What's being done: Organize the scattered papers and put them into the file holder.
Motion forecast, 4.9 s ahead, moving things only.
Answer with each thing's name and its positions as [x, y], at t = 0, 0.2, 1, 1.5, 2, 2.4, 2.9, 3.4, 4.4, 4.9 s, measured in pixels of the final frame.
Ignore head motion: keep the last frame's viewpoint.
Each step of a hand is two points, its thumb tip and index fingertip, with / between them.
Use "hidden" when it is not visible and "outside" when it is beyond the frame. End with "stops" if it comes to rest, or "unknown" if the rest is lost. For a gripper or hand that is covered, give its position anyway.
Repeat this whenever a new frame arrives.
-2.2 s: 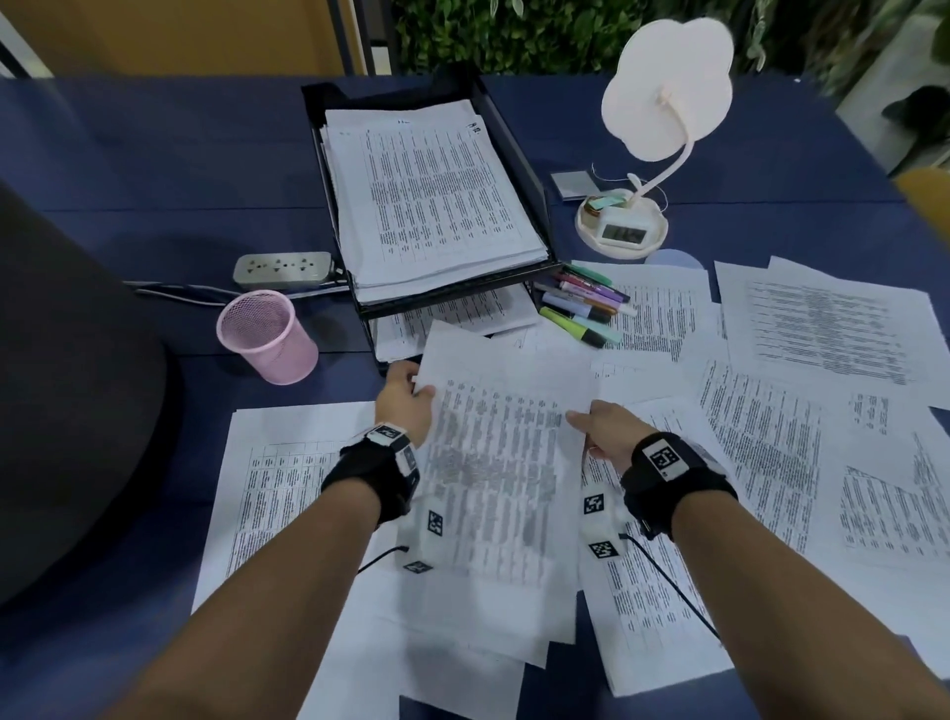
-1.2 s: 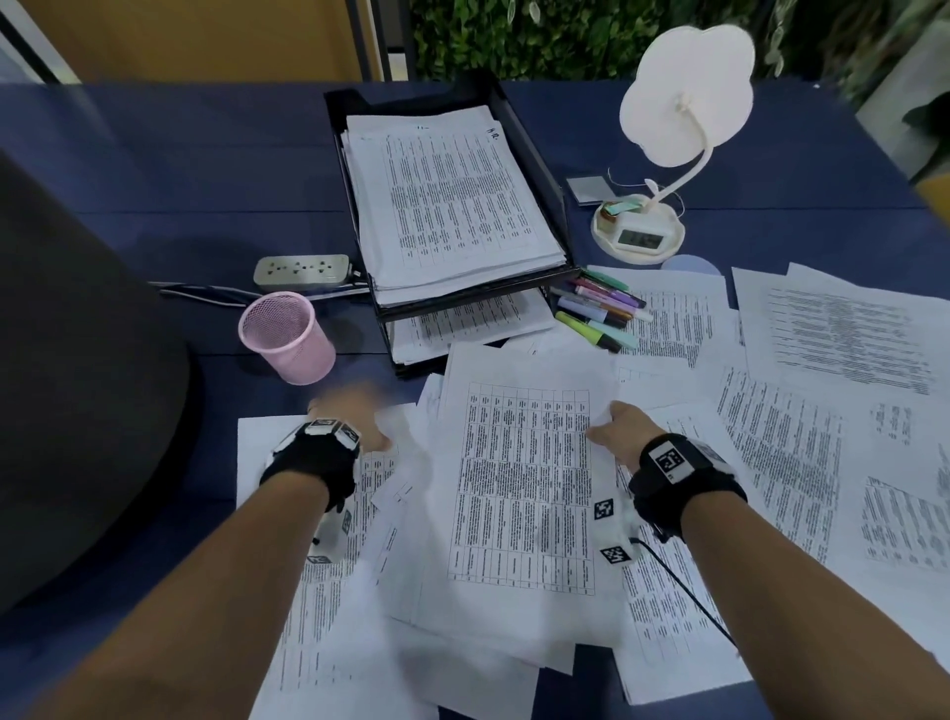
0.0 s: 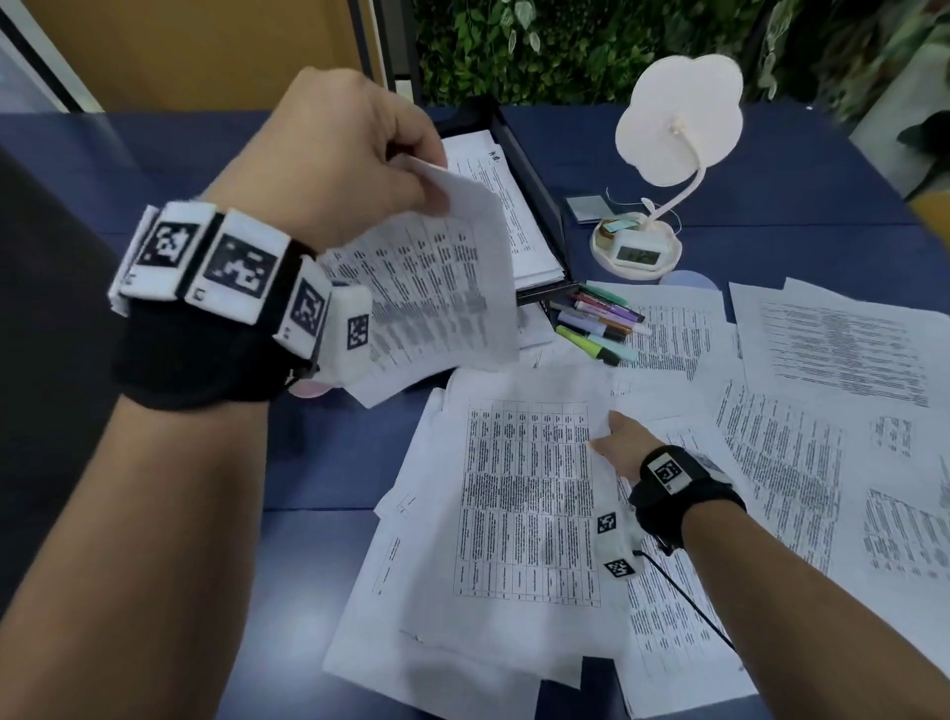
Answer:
stack of printed sheets: [525, 508] [529, 523] [573, 518] [527, 506] [531, 467] [570, 273] [560, 349] [562, 312] [547, 358] [513, 459]
single printed sheet: [427, 290] [449, 354] [479, 446] [524, 487] [532, 461] [577, 268] [564, 347] [566, 307] [550, 355] [514, 458]
left hand: [448, 194]/[442, 187] [472, 245]/[470, 230] [455, 406]/[424, 419] [463, 418]/[428, 400] [474, 407]/[468, 392] [467, 272]/[457, 242] [481, 346]/[476, 325] [482, 307]/[458, 280] [477, 342]/[463, 319] [455, 434]/[446, 423]
right hand: [596, 440]/[613, 418] [593, 441]/[608, 418] [603, 438]/[601, 433] [590, 437]/[609, 430] [597, 410]/[602, 389] [649, 285]/[662, 279] [618, 360]/[630, 338] [634, 342]/[664, 298] [621, 381]/[617, 362] [590, 450]/[580, 440]

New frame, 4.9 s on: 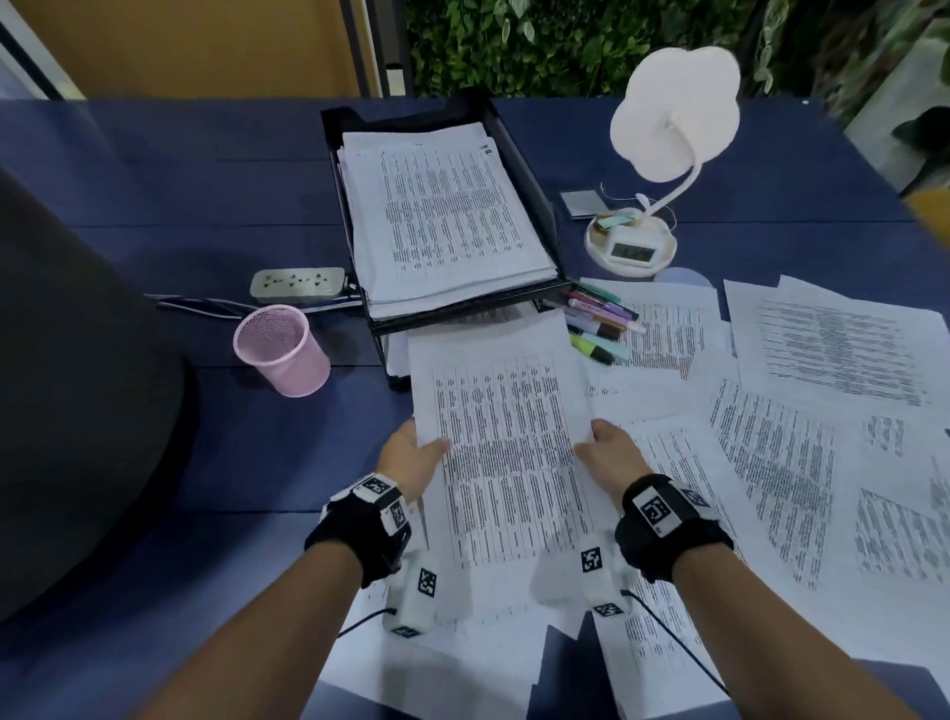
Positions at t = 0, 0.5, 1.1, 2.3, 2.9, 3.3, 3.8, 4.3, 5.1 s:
stack of printed sheets: [505, 460] [475, 389] [456, 326] [446, 346] stops
single printed sheet: [505, 460] [485, 398] [469, 351] hidden hidden hidden hidden hidden hidden
printed sheets with handwritten mark at bottom: [661, 601] [661, 601] [661, 601] [661, 601] [676, 548] [681, 553] [684, 558] [634, 501] [698, 340]
left hand: [445, 435]/[437, 424] [426, 440]/[423, 419] [409, 344]/[385, 324] [458, 409]/[456, 400] [586, 453]/[566, 447] [584, 478]/[547, 419] [588, 484]/[567, 445] [547, 425]/[529, 411] [553, 326]/[515, 298]
right hand: [583, 451]/[572, 441] [549, 371]/[542, 367] [538, 345]/[542, 327] [632, 416]/[626, 398] [676, 467]/[725, 450] [682, 472]/[736, 448] [682, 474]/[725, 453] [671, 453]/[685, 453] [701, 338]/[704, 313]

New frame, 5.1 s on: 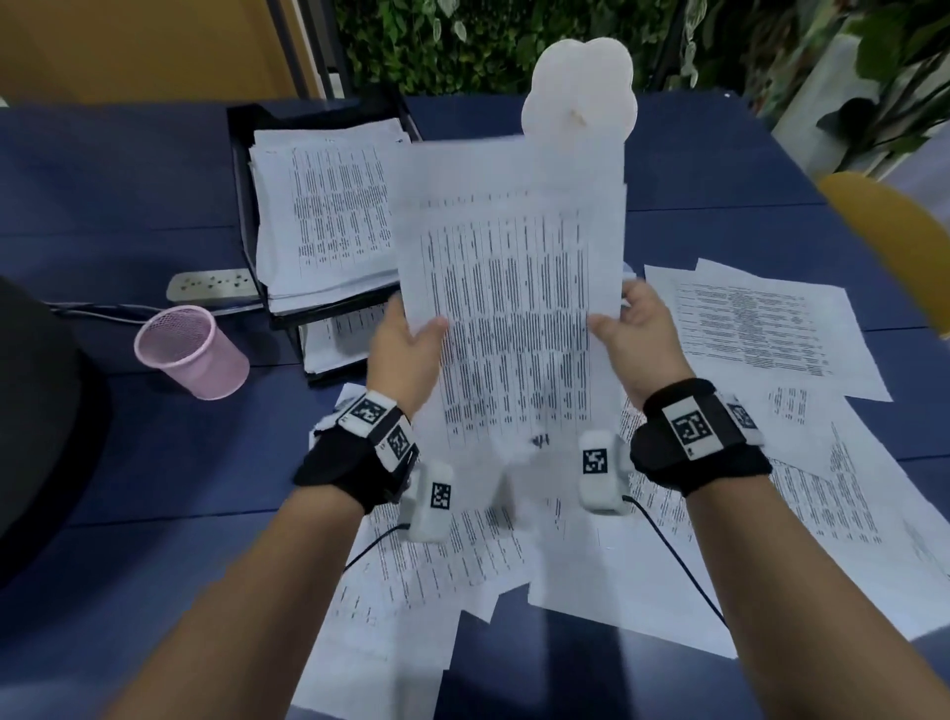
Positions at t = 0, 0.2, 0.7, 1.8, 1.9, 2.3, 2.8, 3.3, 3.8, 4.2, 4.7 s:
printed sheets with handwritten mark at bottom: [512, 304] [504, 227] [490, 300] [361, 464] [345, 466] [343, 469] [352, 467] [358, 494] [364, 599] [361, 591] [378, 586]
printed sheet marked H.R. in corner: hidden hidden hidden [534, 406] [529, 407] [524, 412] [477, 429] [443, 314] [365, 471] [381, 465] [389, 464]
few printed sheets: hidden hidden hidden hidden hidden hidden hidden hidden [520, 431] [541, 430] [540, 432]
left hand: [443, 310]/[411, 285] [415, 251]/[389, 211] [430, 309]/[401, 276] [306, 450]/[299, 439] [293, 450]/[285, 441] [294, 453]/[291, 441] [301, 454]/[298, 445] [312, 435]/[301, 446] [319, 441]/[314, 442] [326, 429]/[328, 412] [337, 431]/[329, 419]
right hand: [589, 315]/[590, 291] [596, 257]/[607, 228] [553, 313]/[562, 277] [483, 439]/[507, 422] [464, 448]/[522, 420] [461, 448]/[524, 433] [513, 383]/[513, 368] [521, 303]/[534, 286] [444, 436]/[446, 446] [539, 440]/[622, 447] [601, 432]/[607, 424]

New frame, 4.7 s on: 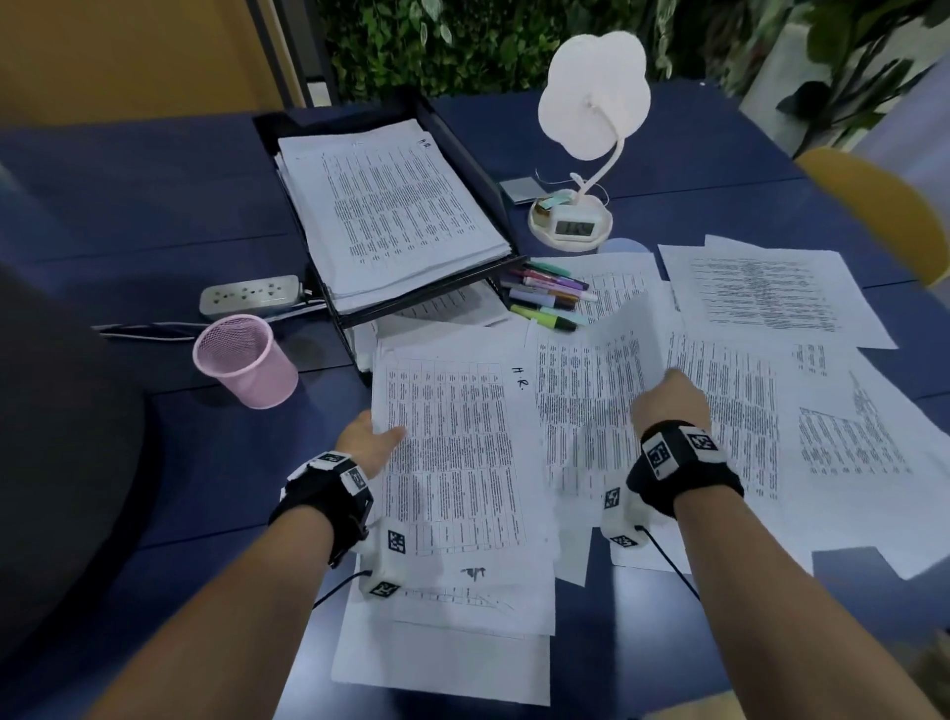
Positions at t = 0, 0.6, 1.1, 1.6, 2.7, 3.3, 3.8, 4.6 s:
printed sheets with handwritten mark at bottom: [468, 567] [472, 567] [472, 564] [465, 431] [489, 309] [457, 454] [445, 396] [428, 323]
printed sheet marked H.R. in corner: [453, 453] [458, 473] hidden hidden hidden hidden hidden hidden
few printed sheets: [601, 404] [600, 265] [490, 448] [465, 428] [486, 332] [457, 461] [445, 396] [428, 323]
left hand: [402, 425]/[386, 416] [405, 422]/[391, 419] [400, 403]/[379, 417] [407, 406]/[405, 388] [415, 331]/[410, 303] [401, 428]/[396, 411] [395, 378]/[384, 377] [374, 342]/[355, 331]
right hand: [658, 398]/[661, 391] [679, 294]/[721, 284] [569, 423]/[576, 412] [540, 394]/[553, 393] [551, 348]/[559, 313] [529, 422]/[530, 416] [538, 431]/[531, 409] [491, 310]/[490, 296]

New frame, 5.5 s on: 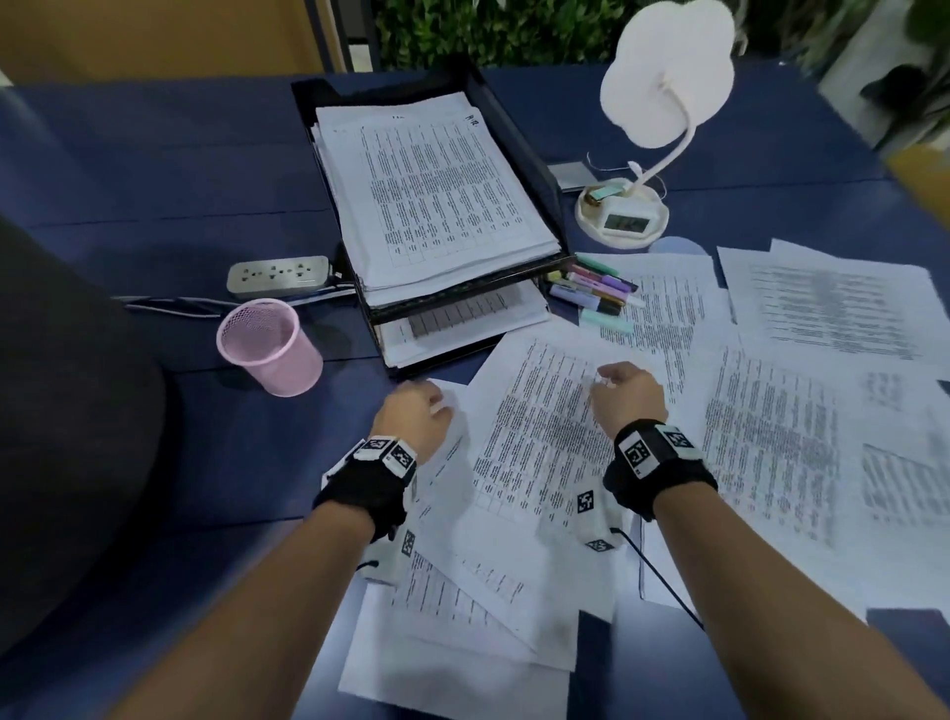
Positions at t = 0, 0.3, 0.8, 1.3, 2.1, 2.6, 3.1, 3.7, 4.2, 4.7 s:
loose pile of printed sheets: [520, 482] [533, 475] [540, 482] [527, 496] [528, 492] [530, 415] [532, 370] [535, 294] [543, 292] [542, 299]
left hand: [446, 405]/[439, 400] [484, 431]/[453, 397] [495, 455]/[471, 438] [462, 447]/[418, 425] [479, 437]/[462, 420] [453, 382]/[445, 349] [459, 347]/[428, 329] [462, 301]/[416, 259] [462, 308]/[432, 270] [464, 302]/[439, 259]
right hand: [598, 381]/[598, 369] [597, 444]/[608, 401] [603, 441]/[612, 405] [581, 465]/[602, 412] [580, 469]/[603, 410] [601, 396]/[629, 388] [607, 375]/[611, 362] [616, 301]/[639, 269] [620, 311]/[628, 284] [612, 309]/[636, 279]

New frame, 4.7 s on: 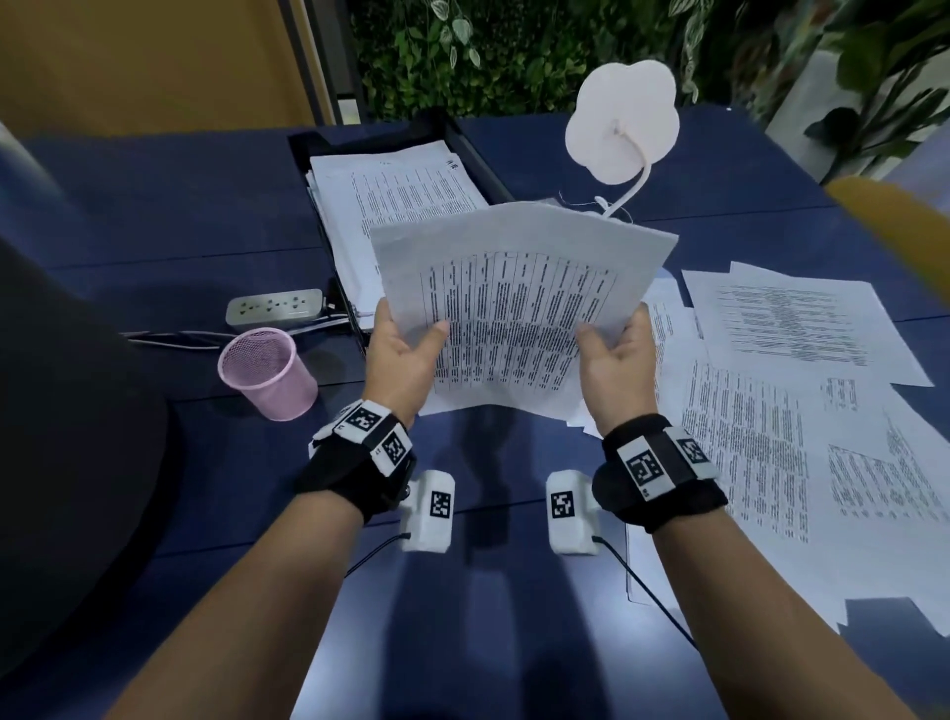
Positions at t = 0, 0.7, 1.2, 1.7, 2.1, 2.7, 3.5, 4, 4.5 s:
loose pile of printed sheets: [515, 315] [431, 259] [485, 372] [481, 384] [478, 376] [473, 358] [412, 210] [405, 220] [410, 224]
left hand: [446, 321]/[423, 283] [380, 316]/[382, 313] [388, 334]/[320, 285] [425, 333]/[429, 317] [397, 334]/[415, 342] [392, 300]/[314, 218] [377, 312]/[368, 288] [374, 289]/[369, 291] [405, 307]/[383, 297]
right hand: [579, 323]/[598, 294] [566, 368]/[562, 354] [592, 365]/[592, 354] [584, 373]/[588, 351] [593, 334]/[607, 315] [590, 331]/[584, 329] [517, 272]/[506, 250] [513, 254]/[509, 233] [542, 302]/[535, 291]

